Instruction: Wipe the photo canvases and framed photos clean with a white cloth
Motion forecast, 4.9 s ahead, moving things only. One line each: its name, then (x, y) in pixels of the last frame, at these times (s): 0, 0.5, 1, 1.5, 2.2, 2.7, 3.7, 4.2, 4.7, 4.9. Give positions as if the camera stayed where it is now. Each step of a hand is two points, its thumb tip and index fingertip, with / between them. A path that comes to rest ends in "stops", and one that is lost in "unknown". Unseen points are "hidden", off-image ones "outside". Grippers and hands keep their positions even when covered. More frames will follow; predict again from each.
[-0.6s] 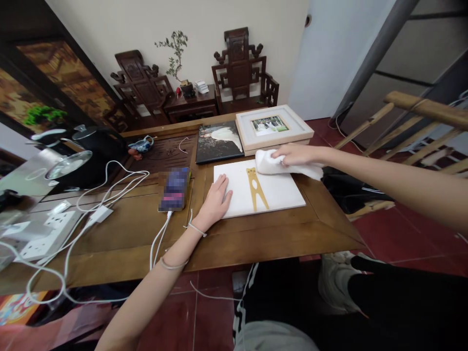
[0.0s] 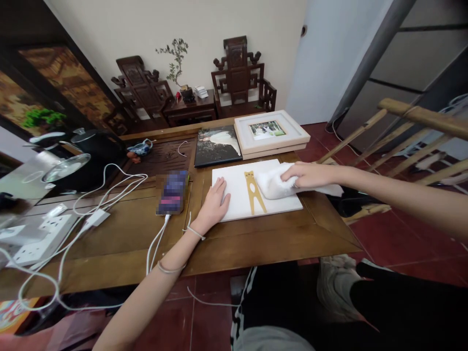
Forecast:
white cloth: (282, 181) (269, 163) (285, 196) (276, 171) (278, 181) (280, 189) (264, 204) (251, 170) (252, 181) (262, 198)
right hand: (300, 185)/(296, 188) (275, 165)/(269, 168) (308, 205)/(295, 209) (288, 174)/(285, 172) (295, 188)/(292, 188) (302, 192)/(298, 194) (281, 229)/(261, 234) (260, 185)/(245, 188) (260, 204)/(241, 203) (267, 226)/(247, 227)

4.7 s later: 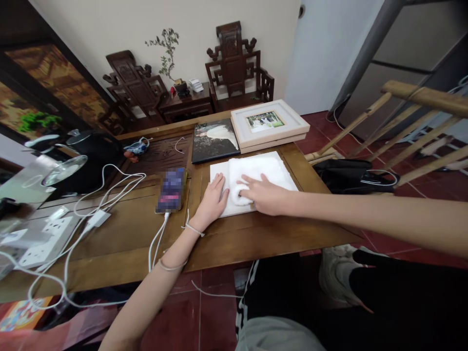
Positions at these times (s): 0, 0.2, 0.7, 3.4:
white cloth: (250, 175) (260, 192) (244, 163) hidden
right hand: (259, 198)/(239, 197) (266, 220)/(246, 221) (251, 183)/(236, 184) unknown

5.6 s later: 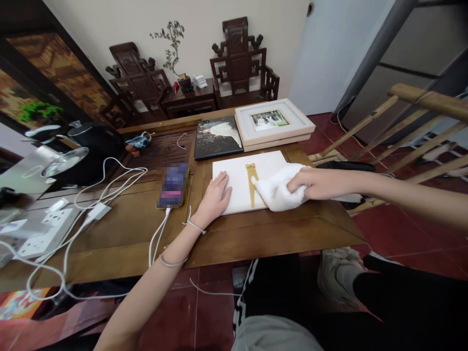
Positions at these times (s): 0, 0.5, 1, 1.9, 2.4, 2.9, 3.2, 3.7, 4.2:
white cloth: (283, 188) (270, 155) (281, 181) (250, 157) (260, 195) (248, 158) (248, 163) (258, 191) (241, 160)
left hand: (230, 188)/(231, 177) (230, 188)/(231, 177) (230, 188)/(231, 176) (230, 188)/(232, 176) (229, 189)/(232, 176) (230, 188)/(232, 176) (230, 188)/(231, 175) (227, 189)/(231, 176) (222, 176)/(225, 166)
right hand: (308, 195)/(299, 202) (282, 158)/(277, 157) (305, 193)/(297, 198) (259, 174)/(246, 177) (278, 219)/(260, 229) (258, 173)/(243, 176) (256, 184)/(240, 185) (270, 213)/(255, 222) (243, 178)/(231, 181)

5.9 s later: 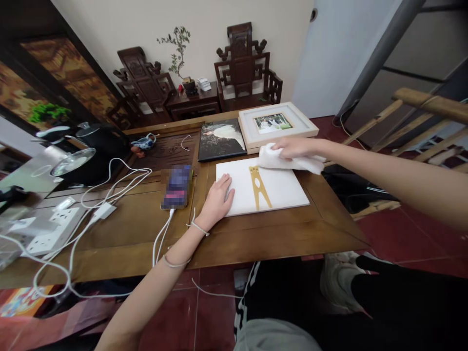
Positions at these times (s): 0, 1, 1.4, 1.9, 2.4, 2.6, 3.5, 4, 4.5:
white cloth: hidden (273, 159) (284, 179) (286, 183) (271, 157) (278, 165) (265, 163) (260, 188) (254, 183)

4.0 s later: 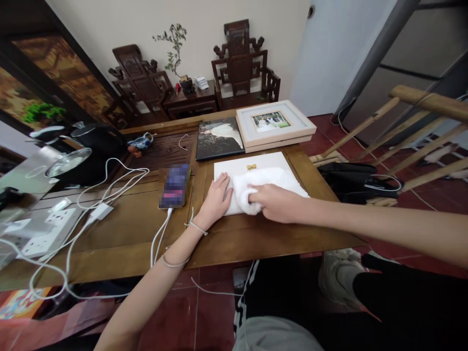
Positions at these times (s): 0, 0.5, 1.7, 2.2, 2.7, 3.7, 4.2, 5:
white cloth: (258, 186) (252, 181) (253, 166) (223, 162) (277, 157) (273, 155) (287, 185) (259, 161)
right hand: (266, 204)/(254, 210) (263, 194)/(253, 198) (259, 177)/(251, 181) (219, 168)/(214, 167) (280, 159)/(273, 161) (280, 156)/(270, 158) (308, 193)/(303, 196) (263, 164)/(253, 163)

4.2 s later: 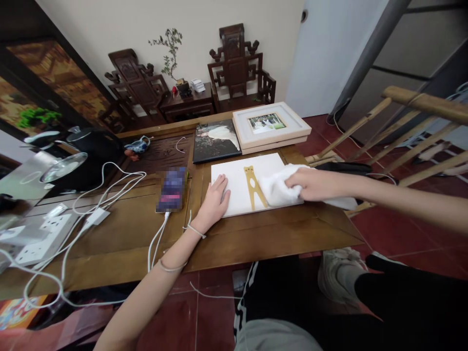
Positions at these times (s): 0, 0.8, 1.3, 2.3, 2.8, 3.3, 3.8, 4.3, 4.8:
white cloth: (283, 186) (255, 163) (259, 194) (236, 177) (249, 186) (231, 164) (263, 157) (287, 189) (276, 163)
left hand: (228, 191)/(231, 180) (228, 191)/(231, 179) (229, 191)/(231, 180) (208, 175)/(218, 169) (226, 188)/(230, 178) (229, 191)/(232, 181) stops
right hand: (304, 193)/(299, 196) (260, 166)/(250, 165) (272, 213)/(261, 220) (238, 192)/(231, 199) (260, 193)/(253, 199) (227, 165)/(223, 166) (266, 158)/(254, 156) (309, 194)/(302, 199) (285, 164)/(278, 167)

